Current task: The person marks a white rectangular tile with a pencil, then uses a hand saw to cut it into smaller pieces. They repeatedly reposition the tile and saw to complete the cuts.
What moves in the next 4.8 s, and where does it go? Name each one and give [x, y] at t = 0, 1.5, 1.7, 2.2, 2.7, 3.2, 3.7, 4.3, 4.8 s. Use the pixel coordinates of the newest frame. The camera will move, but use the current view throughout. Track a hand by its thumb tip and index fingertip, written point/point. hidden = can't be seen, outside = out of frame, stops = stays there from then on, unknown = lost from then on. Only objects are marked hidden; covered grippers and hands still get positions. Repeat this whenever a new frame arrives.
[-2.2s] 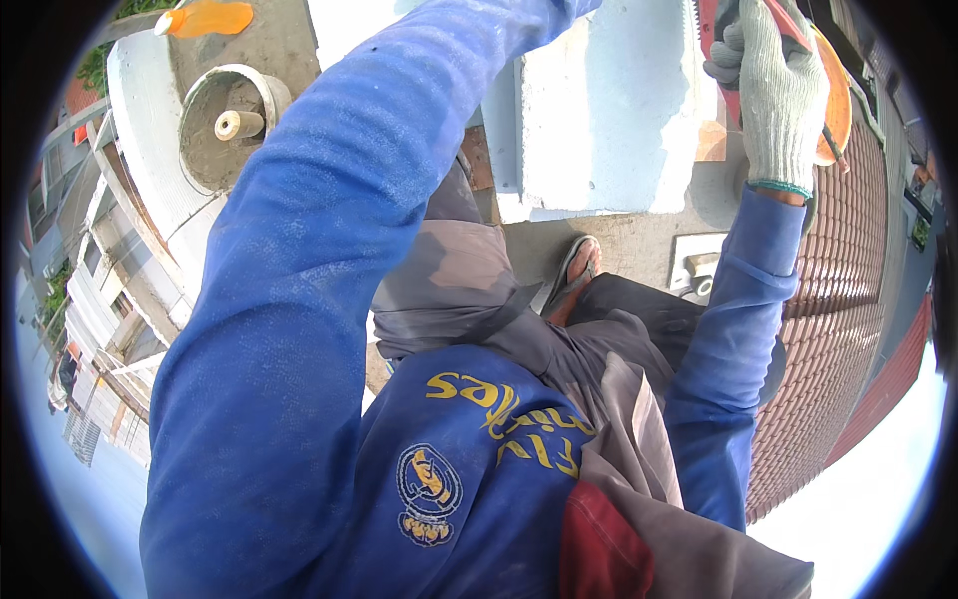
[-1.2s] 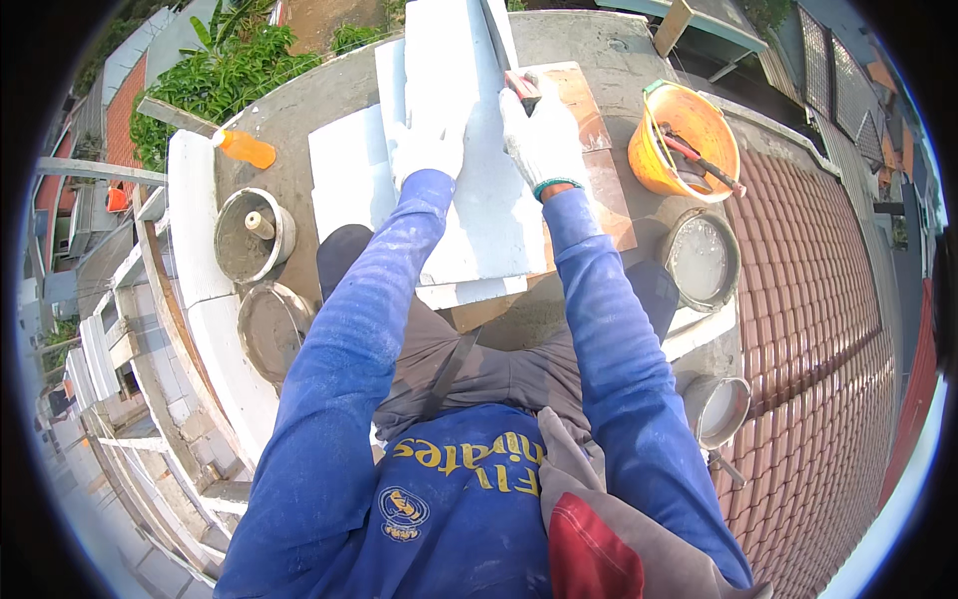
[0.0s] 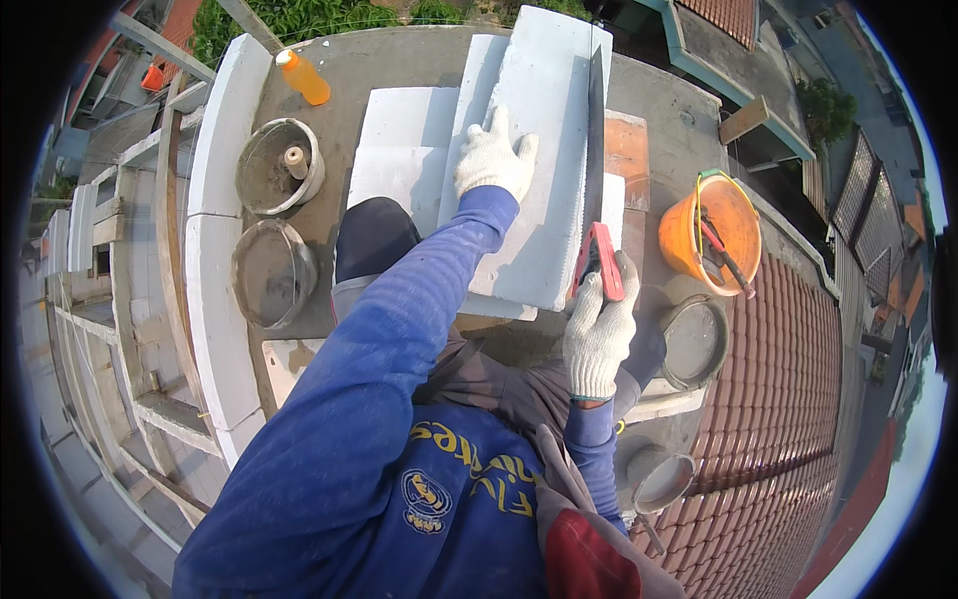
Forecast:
hand saw with red handle: [594, 187] [597, 153] [585, 262] [585, 272] [581, 271] [587, 195] [596, 103] [593, 141] [594, 152]
long white rectangular block: [539, 150] [543, 149] [542, 154] [544, 156] [539, 149] [534, 146] [539, 86] [542, 95] [542, 101]
left hand: [531, 140]/[494, 110] [530, 140]/[493, 108] [530, 142]/[493, 114] [530, 142]/[493, 112] [530, 144]/[492, 114] [489, 278]/[513, 238] [518, 218]/[527, 153] [532, 119]/[481, 90] [529, 120]/[479, 90]
right hand: [594, 281]/[621, 256] [598, 234]/[614, 214] [571, 366]/[604, 342] [575, 386]/[604, 362] [568, 380]/[599, 357] [570, 298]/[598, 273] [591, 173]/[611, 159] [597, 218]/[621, 199] [596, 242]/[617, 221]

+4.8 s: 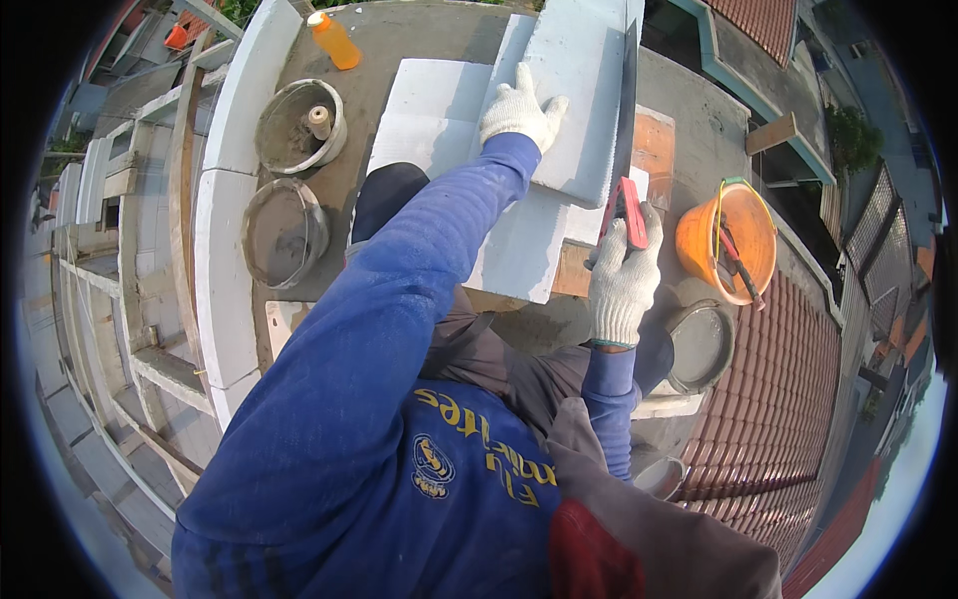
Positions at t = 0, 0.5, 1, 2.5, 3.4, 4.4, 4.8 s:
hand saw with red handle: [624, 142] [627, 124] [620, 158] [617, 168] [611, 190] [615, 168] [627, 126]
left hand: [562, 104]/[514, 69] [557, 103]/[511, 67] [556, 103]/[509, 68] [541, 102]/[499, 66] [557, 107]/[510, 72] [548, 101]/[502, 64] [548, 101]/[501, 65]
right hand: [618, 231]/[640, 213] [617, 204]/[641, 185] [603, 253]/[627, 232] [569, 275]/[605, 253] [588, 303]/[614, 284] [576, 271]/[607, 251] [591, 227]/[617, 210]

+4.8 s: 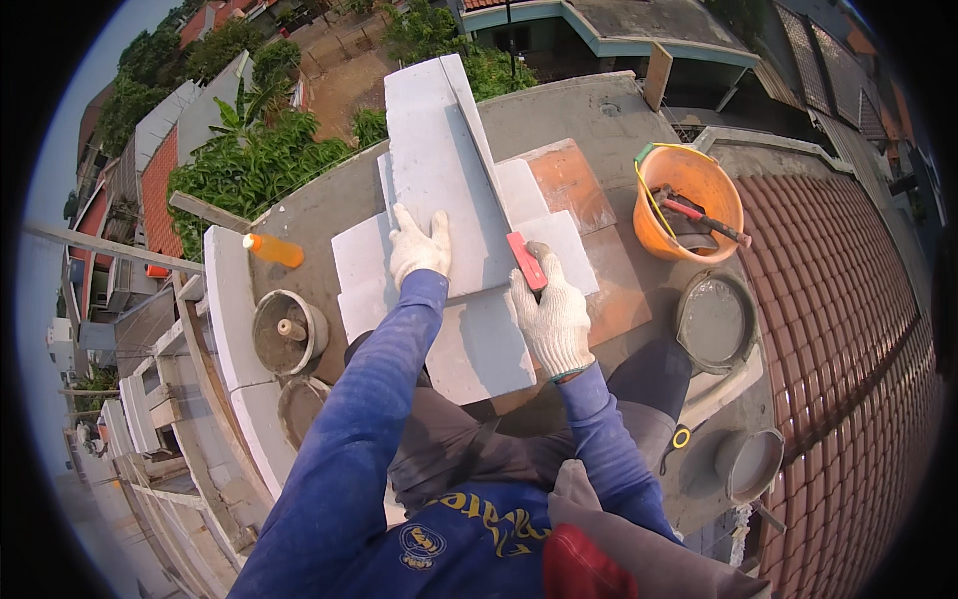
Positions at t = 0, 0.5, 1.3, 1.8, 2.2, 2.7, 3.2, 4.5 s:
hand saw with red handle: [498, 198] [491, 188] [469, 125] [452, 95] [537, 278] [531, 300] [533, 313] [527, 303]
right hand: [524, 303]/[539, 273] [519, 275]/[534, 243] [494, 176]/[510, 158] [473, 119]/[490, 107] [565, 376]/[582, 342] [547, 392]/[567, 359] [540, 403]/[562, 368] [539, 396]/[559, 363]

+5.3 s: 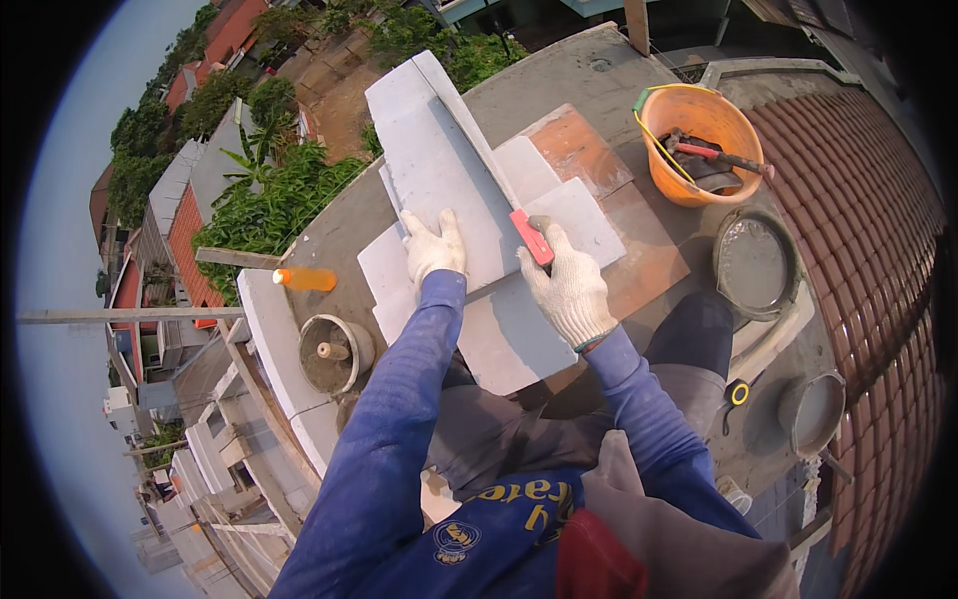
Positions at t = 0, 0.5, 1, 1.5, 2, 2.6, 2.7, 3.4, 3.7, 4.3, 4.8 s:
hand saw with red handle: [497, 180] [488, 171] [494, 180] [512, 199] [529, 219] [525, 209] [525, 208] [567, 270] [517, 204] [443, 103] [480, 147]
right hand: [534, 274]/[545, 239] [529, 263]/[539, 230] [536, 269]/[546, 237] [563, 288]/[573, 254] [578, 306]/[588, 271] [577, 301]/[586, 266] [576, 305]/[586, 272] [606, 374]/[621, 339] [563, 285]/[572, 250] [474, 136]/[487, 115] [521, 200]/[531, 175]

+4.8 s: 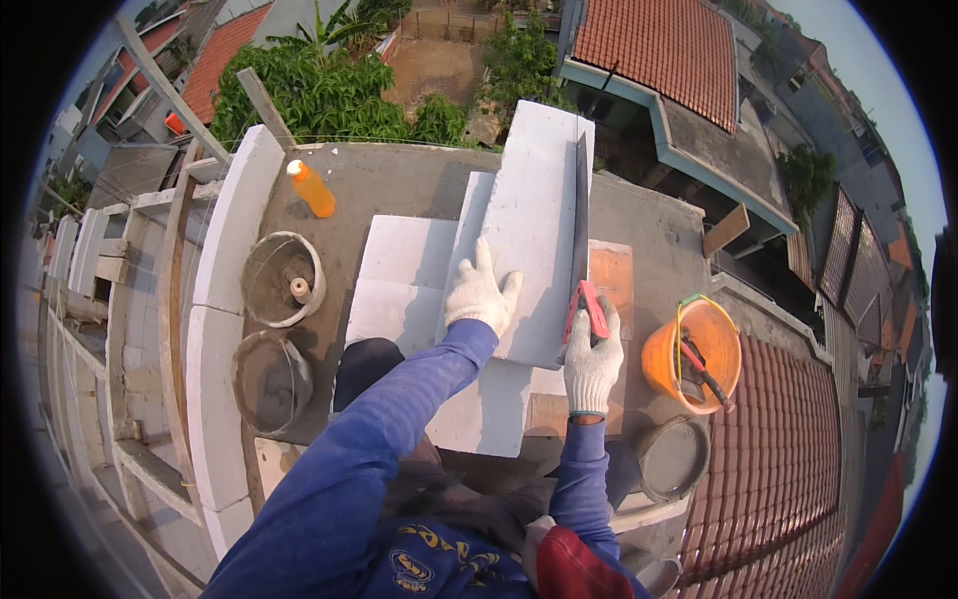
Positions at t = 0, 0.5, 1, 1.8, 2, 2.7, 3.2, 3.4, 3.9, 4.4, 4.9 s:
hand saw with red handle: [582, 247] [584, 262] [589, 178] [584, 159] [583, 205] [580, 237] [579, 273] [563, 364] [550, 396] [553, 379] [558, 336]
left hand: [516, 277]/[473, 242] [521, 274]/[481, 240] [518, 273]/[478, 238] [515, 275]/[474, 242] [514, 272]/[473, 239] [514, 271]/[472, 238] [515, 269]/[472, 236] [513, 269]/[472, 236] [501, 261]/[459, 226] [496, 256]/[456, 220] [500, 265]/[460, 228]
right hand: [579, 314]/[595, 299] [595, 314]/[605, 302] [596, 203]/[599, 201] [586, 197]/[596, 191] [580, 263]/[594, 252] [578, 306]/[595, 289] [571, 355]/[588, 334] [546, 446]/[573, 424] [528, 467]/[558, 448] [525, 462]/[551, 441] [532, 427]/[558, 408]

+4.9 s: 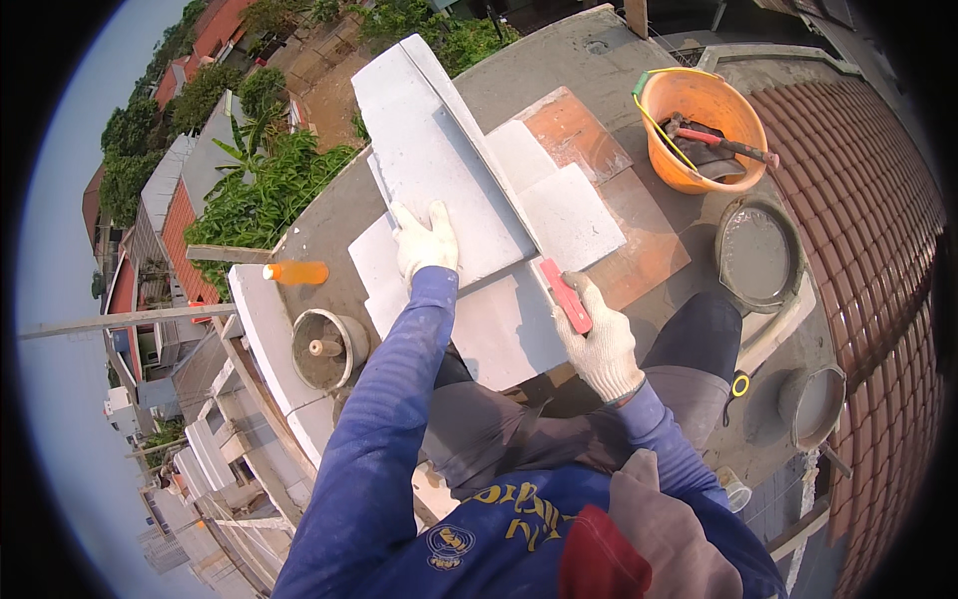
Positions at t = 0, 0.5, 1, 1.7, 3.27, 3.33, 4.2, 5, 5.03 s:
hand saw with red handle: [516, 222] [417, 70] [482, 156] [475, 145] [427, 84] [427, 82] [442, 129] [436, 138] [431, 129]
long white rectangular block: [439, 162] [436, 161] [438, 156] [440, 153] [437, 163] [436, 162] [455, 212] [465, 223] [461, 213]
left hand: [438, 205]/[390, 207] [449, 207]/[403, 210] [449, 205]/[404, 208] [454, 204]/[410, 205] [444, 207]/[400, 208] [444, 207]/[399, 210] [466, 271]/[421, 258] [450, 233]/[404, 234] [449, 229]/[403, 230]
right hand: [559, 322]/[572, 286] [432, 97]/[448, 80] [520, 218]/[532, 188] [515, 189]/[527, 164] [445, 128]/[466, 106] [449, 135]/[471, 111] [488, 219]/[505, 198] [467, 174]/[477, 142] [465, 167]/[475, 136]

